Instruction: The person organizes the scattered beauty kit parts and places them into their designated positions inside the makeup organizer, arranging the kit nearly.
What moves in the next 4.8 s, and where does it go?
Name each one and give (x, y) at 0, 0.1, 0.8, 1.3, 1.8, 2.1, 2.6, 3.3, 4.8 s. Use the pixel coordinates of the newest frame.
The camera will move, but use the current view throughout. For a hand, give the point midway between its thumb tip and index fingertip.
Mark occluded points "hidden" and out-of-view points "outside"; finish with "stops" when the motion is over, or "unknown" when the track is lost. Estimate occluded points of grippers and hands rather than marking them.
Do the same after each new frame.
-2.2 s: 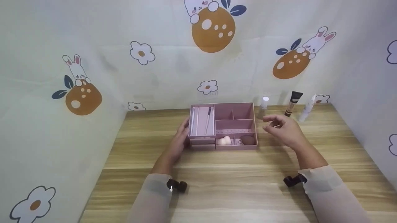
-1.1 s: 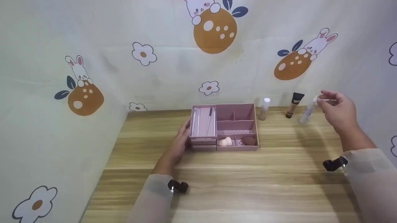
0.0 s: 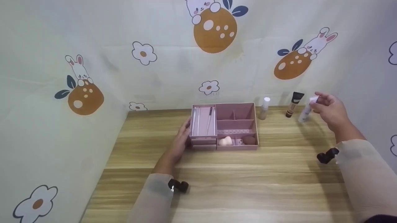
white cosmetic tube: (308, 109) (307, 109) (304, 107) (283, 103) (255, 100) (243, 101) (230, 103) (221, 109) (219, 109)
right hand: (308, 99) (308, 100) (306, 99) (286, 96) (256, 92) (244, 92) (231, 94) (221, 103) (240, 104)

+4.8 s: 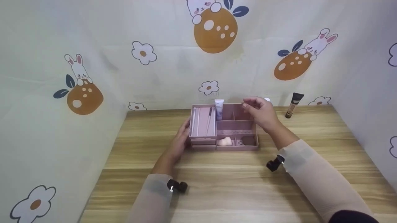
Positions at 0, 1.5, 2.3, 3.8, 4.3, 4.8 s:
black and tan concealer tube: (294, 105) (294, 105) (294, 105) (292, 106) (285, 107) (269, 105)
right hand: (240, 105) (292, 109) (300, 99) (293, 99) (287, 98) (271, 95)

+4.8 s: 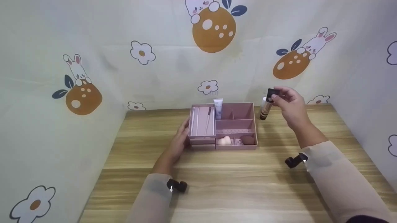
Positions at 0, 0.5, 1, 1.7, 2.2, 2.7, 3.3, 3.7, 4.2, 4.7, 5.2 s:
black and tan concealer tube: (268, 104) (251, 104) (238, 103) (230, 106) (229, 111) stops
right hand: (270, 95) (253, 94) (240, 93) (229, 99) (228, 105) (228, 105) (239, 103) (252, 106) (263, 106) (267, 103) (265, 102)

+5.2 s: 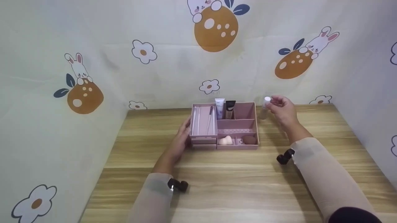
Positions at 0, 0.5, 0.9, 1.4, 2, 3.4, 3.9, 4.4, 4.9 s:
small foundation bottle with white cap: (265, 108) (265, 107) (266, 106) (267, 100) (259, 98) (248, 107) (246, 110) (245, 113) (245, 113)
right hand: (267, 102) (263, 104) (265, 102) (265, 95) (257, 91) (246, 102) (245, 108) (244, 110) (244, 111)

